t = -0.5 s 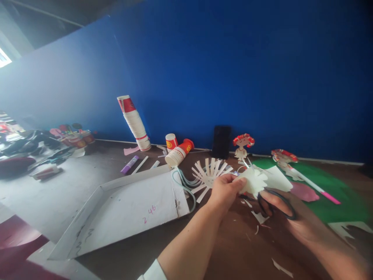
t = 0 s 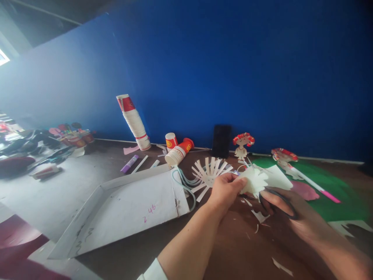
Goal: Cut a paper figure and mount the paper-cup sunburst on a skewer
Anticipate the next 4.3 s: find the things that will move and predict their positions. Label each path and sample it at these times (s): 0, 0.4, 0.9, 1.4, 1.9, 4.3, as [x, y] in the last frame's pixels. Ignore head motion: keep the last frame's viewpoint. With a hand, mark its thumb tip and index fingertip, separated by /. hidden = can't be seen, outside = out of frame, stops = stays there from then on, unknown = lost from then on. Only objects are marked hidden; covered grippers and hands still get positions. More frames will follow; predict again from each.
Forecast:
white paper cutout: [253, 180] [251, 180] [250, 180] [249, 180] [244, 180] [234, 178]
black-handled scissors: [268, 195] [267, 196] [267, 196] [264, 196] [260, 195] [252, 194]
left hand: [249, 178]/[241, 185] [248, 176]/[239, 182] [247, 175]/[239, 181] [247, 174]/[239, 179] [252, 177]/[236, 173] [245, 176]/[239, 179]

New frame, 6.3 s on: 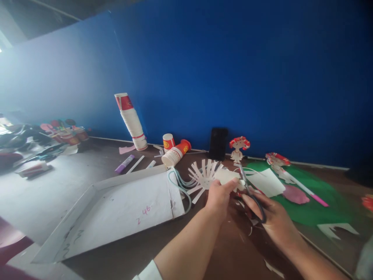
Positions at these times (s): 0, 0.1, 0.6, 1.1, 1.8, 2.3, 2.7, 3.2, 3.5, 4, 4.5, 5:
white paper cutout: [228, 177] [224, 174] [228, 172] [229, 172] [230, 172] [230, 170] [231, 170] [232, 171] [232, 171] [231, 169] [230, 167] [219, 165]

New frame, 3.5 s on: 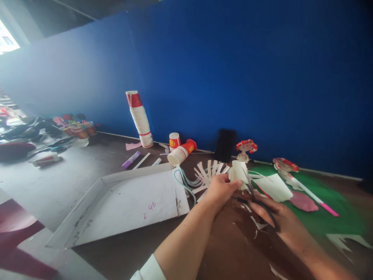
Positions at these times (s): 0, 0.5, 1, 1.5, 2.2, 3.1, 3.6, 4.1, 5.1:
white paper cutout: [239, 173] [239, 171] [238, 169] [227, 167] [236, 172] [237, 172] [237, 173] [236, 173] [243, 175]
left hand: [244, 182]/[242, 184] [249, 178]/[244, 180] [247, 175]/[242, 177] [239, 170]/[232, 170] [248, 178]/[243, 178] [249, 180]/[243, 181] [249, 180]/[243, 181] [248, 180]/[243, 179] [254, 190]/[250, 184]

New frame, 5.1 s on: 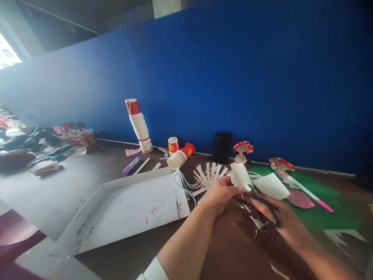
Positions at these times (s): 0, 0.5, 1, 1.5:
left hand: [251, 190]/[247, 184] [255, 194]/[249, 184] [244, 179]/[240, 183] [243, 182]/[240, 182]

